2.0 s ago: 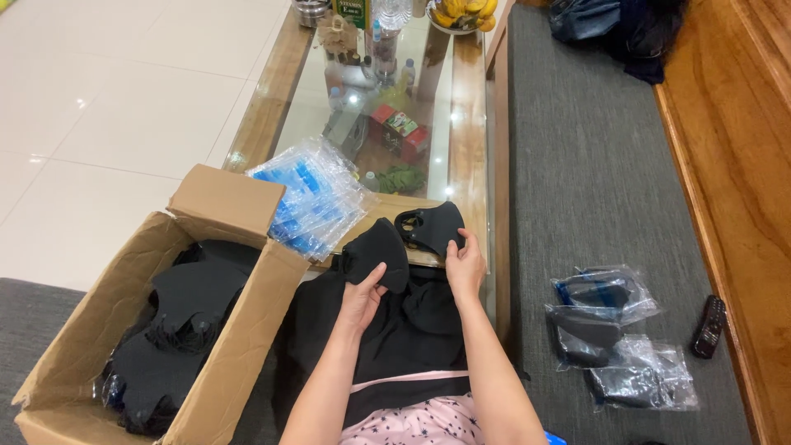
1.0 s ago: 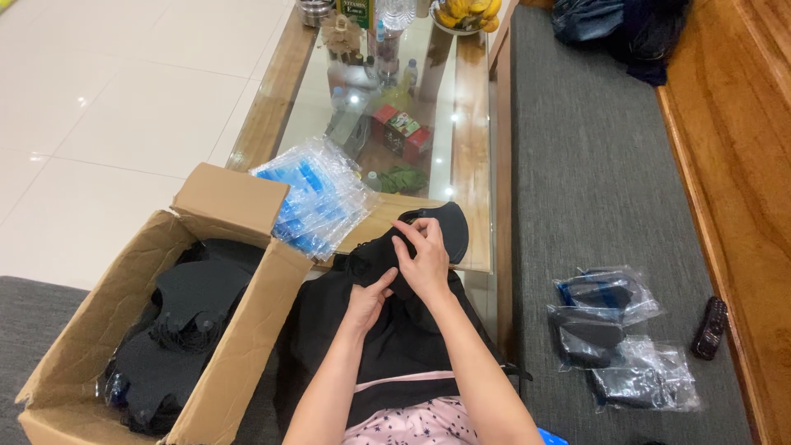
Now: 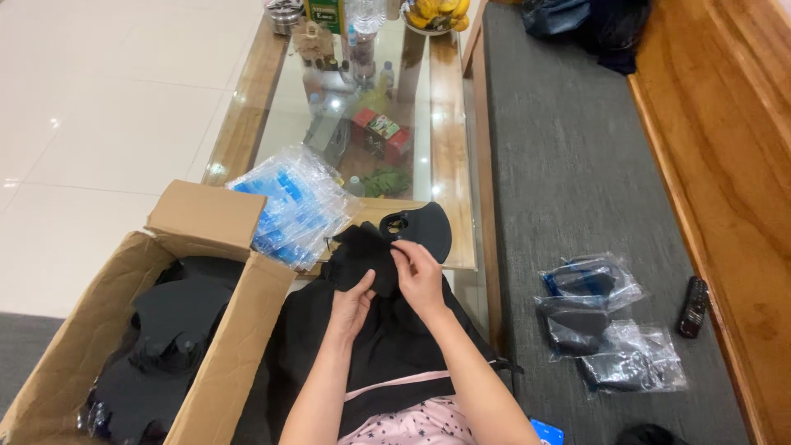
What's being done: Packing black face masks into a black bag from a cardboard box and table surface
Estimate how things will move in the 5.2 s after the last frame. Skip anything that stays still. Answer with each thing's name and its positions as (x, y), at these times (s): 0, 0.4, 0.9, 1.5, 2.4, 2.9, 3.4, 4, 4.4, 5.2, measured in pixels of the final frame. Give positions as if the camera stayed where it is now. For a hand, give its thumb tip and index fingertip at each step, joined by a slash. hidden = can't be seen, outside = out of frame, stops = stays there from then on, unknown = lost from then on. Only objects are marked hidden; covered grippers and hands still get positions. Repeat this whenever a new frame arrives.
bunch of black face masks: (360, 260) (359, 257) (361, 258) (363, 259) (359, 278) (361, 269) (386, 267) (370, 271) (366, 273) (361, 260)
black face mask: (377, 251) (420, 224) stops
left hand: (374, 270)/(363, 254) (372, 270)/(362, 257) (373, 269)/(362, 257) (370, 275)/(360, 255) (368, 296)/(358, 274) (373, 284)/(367, 273) (398, 280)/(384, 259) (383, 282)/(369, 266) (382, 276)/(364, 262) (382, 271)/(365, 255)
right hand: (394, 250)/(390, 245) (438, 234)/(441, 231) (441, 238)/(456, 226) (426, 394)/(426, 361) (404, 412)/(433, 421) (329, 415)/(328, 405) outside (402, 273)/(394, 274) (391, 250)/(393, 237) (386, 265)/(388, 260)

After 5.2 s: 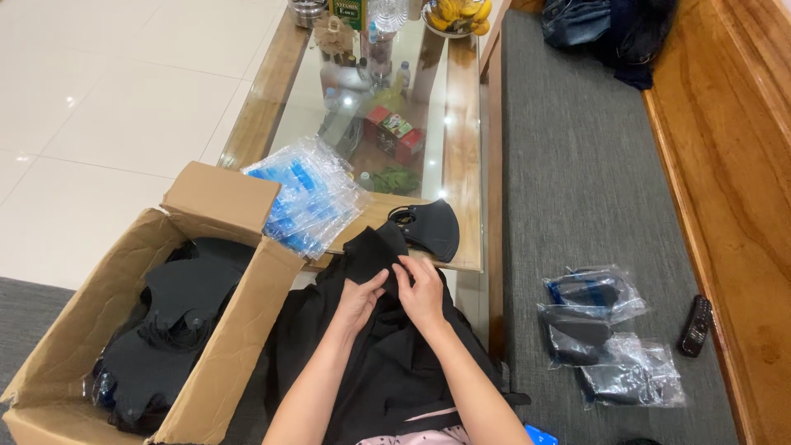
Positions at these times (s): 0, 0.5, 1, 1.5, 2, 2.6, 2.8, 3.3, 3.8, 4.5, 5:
right hand: (396, 264)/(398, 259) (444, 235)/(451, 229) (447, 236)/(457, 223) (431, 243)/(439, 222) (430, 243)/(438, 222) (381, 244)/(381, 229) (381, 250)/(381, 247) (392, 276)/(392, 270) (435, 237)/(438, 232) (442, 246)/(449, 229) (440, 245)/(445, 228)

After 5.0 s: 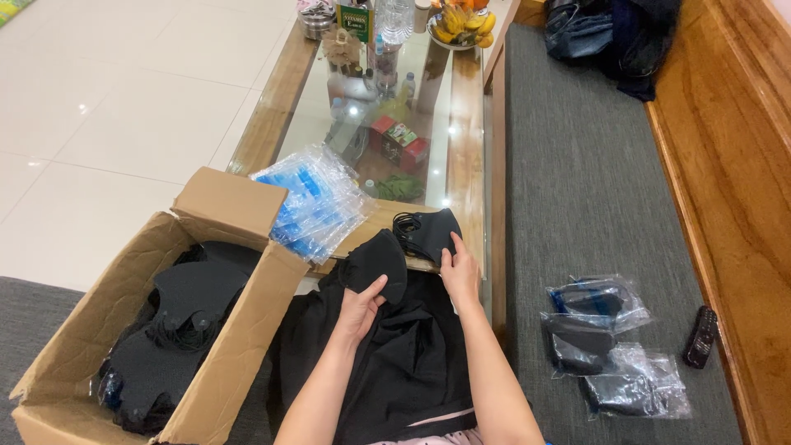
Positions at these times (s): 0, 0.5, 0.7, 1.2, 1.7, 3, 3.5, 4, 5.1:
right hand: (447, 251)/(451, 235) (436, 246)/(433, 236) (404, 246)/(399, 236) (387, 255)/(383, 249) (397, 281)/(395, 275) (449, 249)/(462, 234) (445, 249)/(454, 236) (442, 244)/(449, 231) (397, 272)/(395, 266)

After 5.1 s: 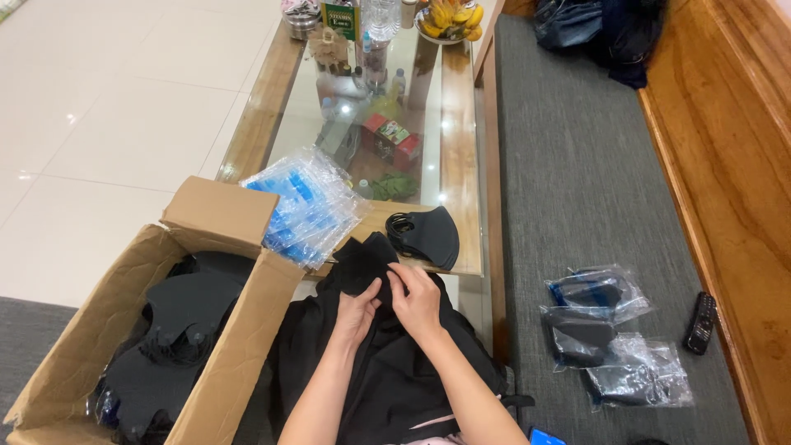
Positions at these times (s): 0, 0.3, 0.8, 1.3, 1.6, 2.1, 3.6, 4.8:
black face mask: hidden (406, 220) (429, 231) (427, 231) (427, 230) (427, 230) (427, 230) hidden
black face mask: hidden hidden hidden hidden hidden hidden (400, 229) (430, 232)
right hand: (391, 271)/(388, 265) (422, 244)/(422, 238) (444, 246)/(457, 235) (435, 251)/(440, 235) (435, 250)/(440, 234) (430, 248)/(434, 228) (419, 246)/(420, 241) (444, 248)/(455, 231)

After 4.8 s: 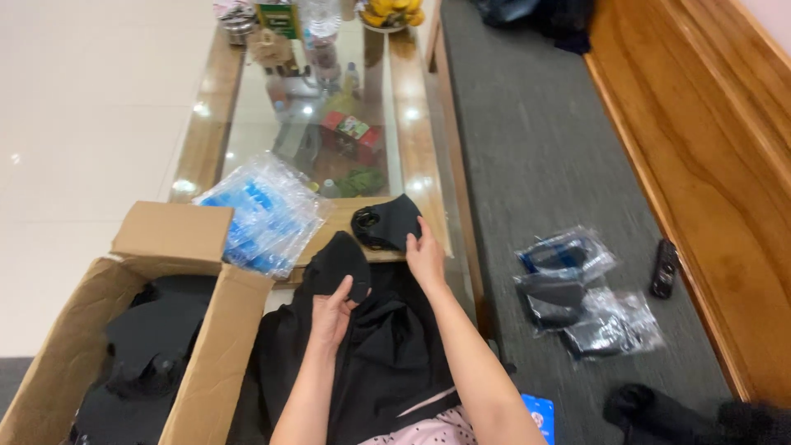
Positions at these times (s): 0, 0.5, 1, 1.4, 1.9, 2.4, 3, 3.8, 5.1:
left hand: (351, 275)/(344, 265) (346, 275)/(342, 269) (346, 277)/(340, 266) (346, 274)/(341, 263) (349, 273)/(341, 259) (350, 274)/(339, 258) (340, 269)/(333, 257) (337, 264)/(330, 253) (342, 269)/(346, 265)
right hand: (409, 236)/(418, 218) (380, 297)/(377, 291) (380, 300)/(376, 294) (386, 292)/(379, 285) (349, 249)/(360, 215) (346, 249)/(345, 238) (350, 272)/(351, 264) (410, 221)/(414, 215) (409, 222)/(416, 209)

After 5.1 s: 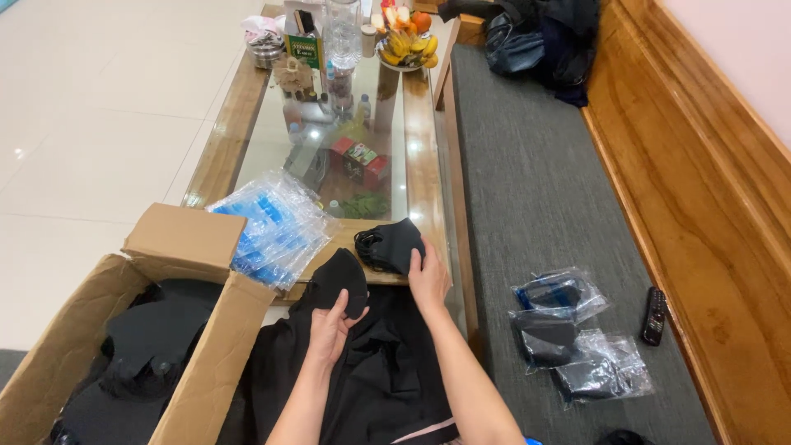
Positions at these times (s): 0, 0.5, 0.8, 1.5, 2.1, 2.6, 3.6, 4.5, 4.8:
black face mask: hidden hidden hidden hidden (355, 272) (398, 247) stops
left hand: (347, 291)/(351, 287) (352, 296)/(348, 283) (356, 294)/(347, 279) (358, 300)/(349, 285) (355, 298)/(344, 282) (348, 294)/(338, 279) (355, 292)/(347, 282) (361, 302)/(351, 285) (354, 298)/(348, 283)
right hand: (415, 251)/(422, 238) (363, 290)/(365, 258) (363, 275)/(368, 248) (353, 279)/(354, 265) (374, 273)/(376, 265) (413, 257)/(420, 251) (412, 258)/(417, 243) (358, 272)/(353, 259) (357, 283)/(355, 274)

